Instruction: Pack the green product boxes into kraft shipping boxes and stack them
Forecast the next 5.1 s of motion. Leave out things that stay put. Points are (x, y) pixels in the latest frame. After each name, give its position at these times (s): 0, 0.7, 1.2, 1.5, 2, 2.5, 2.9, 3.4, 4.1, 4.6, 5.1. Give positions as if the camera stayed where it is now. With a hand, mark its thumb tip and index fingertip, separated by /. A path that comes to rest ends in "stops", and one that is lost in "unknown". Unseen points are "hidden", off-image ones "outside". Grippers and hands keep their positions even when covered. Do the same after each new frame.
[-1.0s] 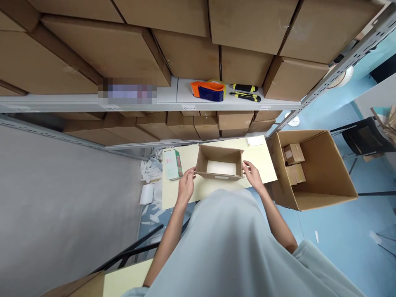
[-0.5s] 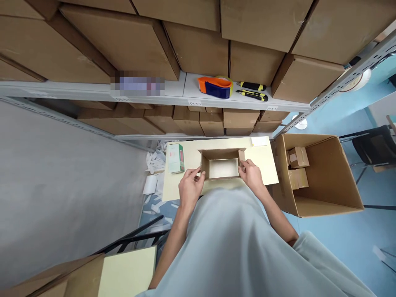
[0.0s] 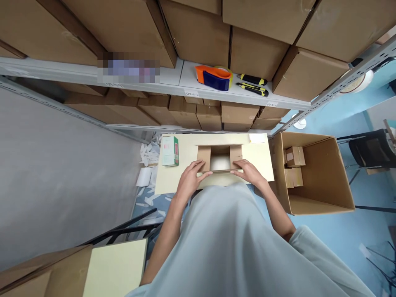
small kraft shipping box: (220, 160) (221, 157) (220, 152) (220, 160) (220, 156) (219, 158) (219, 160) (217, 159) (212, 161) stops
orange and blue tape dispenser: (214, 78) (214, 78) (214, 78) (214, 78) (214, 78) (214, 78) (214, 78) (214, 78) (207, 75) (209, 76) (225, 139)
left hand: (210, 171)/(206, 162) (205, 158)/(204, 156) (205, 153)/(202, 152) (205, 160)/(202, 160) (205, 156)/(202, 155) (205, 152)/(203, 153) (206, 162)/(204, 163) (204, 162)/(204, 161) (210, 90)/(213, 83) (212, 118)/(213, 111) (219, 154)/(218, 152)
right hand: (230, 172)/(230, 164) (239, 156)/(238, 155) (238, 148)/(239, 149) (239, 158)/(240, 159) (238, 153)/(240, 154) (237, 148)/(237, 149) (238, 160)/(238, 160) (235, 159)/(235, 159) (216, 80)/(217, 72) (217, 88)/(217, 80) (222, 151)/(221, 145)

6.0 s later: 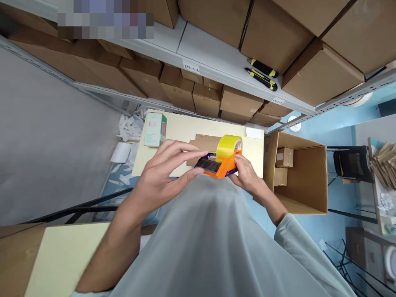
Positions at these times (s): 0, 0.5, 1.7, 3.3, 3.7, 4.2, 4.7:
orange and blue tape dispenser: (222, 160) (223, 163) (218, 171) (219, 151) stops
left hand: (203, 167)/(210, 153) (199, 174)/(205, 172) (196, 171)/(201, 173) unknown
right hand: (225, 170)/(225, 166) (225, 173)/(223, 167) (222, 184)/(221, 174) (211, 154)/(222, 155) (207, 155)/(221, 155) (210, 156)/(222, 155) (215, 155)/(226, 154)

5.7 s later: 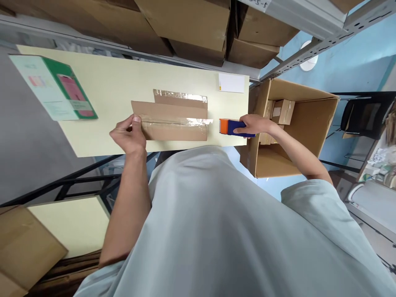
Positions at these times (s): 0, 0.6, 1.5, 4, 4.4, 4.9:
small kraft shipping box: (173, 118) (174, 121) (118, 144) (142, 128) (113, 105) (109, 113)
orange and blue tape dispenser: (236, 128) (227, 128) hidden hidden hidden hidden
right hand: (233, 134)/(241, 134) (223, 132)/(228, 131) unknown

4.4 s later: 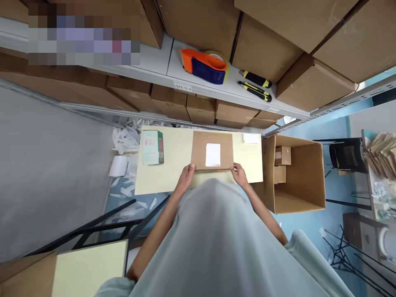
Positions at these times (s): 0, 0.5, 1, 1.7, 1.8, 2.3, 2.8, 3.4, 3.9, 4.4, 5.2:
small kraft shipping box: (212, 152) (210, 155) (214, 158) (215, 160) (215, 160) (215, 159) (213, 161) (214, 160) (204, 180) (112, 282) outside
left hand: (194, 165)/(195, 166) (187, 144)/(192, 151) (190, 158)/(191, 155) (206, 165)/(211, 158) (204, 164)/(209, 157) (199, 166)/(206, 157) (194, 166)/(190, 153) (194, 165)/(183, 155) (186, 193)/(173, 185) outside outside
right hand: (231, 166)/(230, 164) (231, 149)/(228, 150) (239, 159)/(232, 158) (223, 163)/(217, 159) (224, 164)/(220, 159) (232, 165)/(224, 159) (233, 164)/(232, 157) (233, 165)/(237, 157) (227, 172)/(227, 162) (147, 237)/(148, 217) outside

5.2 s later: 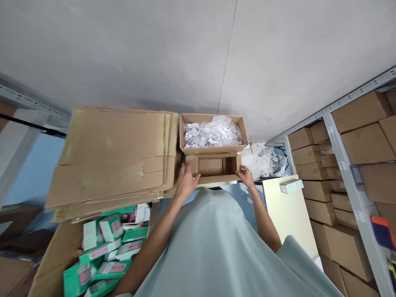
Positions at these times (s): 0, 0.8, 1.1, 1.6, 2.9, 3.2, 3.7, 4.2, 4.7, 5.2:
clear plastic wrap piece: (221, 129) (221, 129) (218, 127) (218, 129) (193, 118) (202, 134) (216, 158) (220, 171) (215, 168) (215, 169)
left hand: (198, 173)/(192, 162) (205, 154)/(203, 148) (204, 150)/(203, 148) (205, 151)/(202, 147) (198, 121)/(191, 119) (205, 139)/(199, 137) (214, 158)/(209, 155) (219, 172)/(220, 165) (215, 171)/(215, 163) (209, 169)/(214, 161)
right hand: (235, 169)/(238, 165) (218, 132)/(217, 123) (217, 126)/(216, 127) (227, 134)/(225, 125) unknown

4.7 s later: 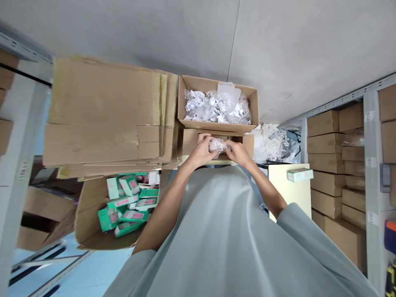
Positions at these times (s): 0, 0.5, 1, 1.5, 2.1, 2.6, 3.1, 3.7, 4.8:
clear plastic wrap piece: hidden hidden hidden (222, 102) (219, 101) (221, 104) (214, 114) (215, 141) (219, 144)
left hand: (216, 150)/(217, 141) (210, 146)/(218, 138) (208, 119)/(211, 116) (218, 112)/(217, 101) (215, 112)/(214, 100) (218, 103)/(214, 85) (198, 107)/(194, 99) (203, 138)/(205, 136) (210, 145)/(215, 137)
right hand: (225, 149)/(221, 148) (228, 148)/(225, 145) (234, 119)/(231, 116) (230, 105)/(229, 102) (228, 100)/(226, 99) (234, 105)/(229, 101) (229, 116)/(227, 103) (229, 147)/(225, 138) (234, 144)/(228, 143)

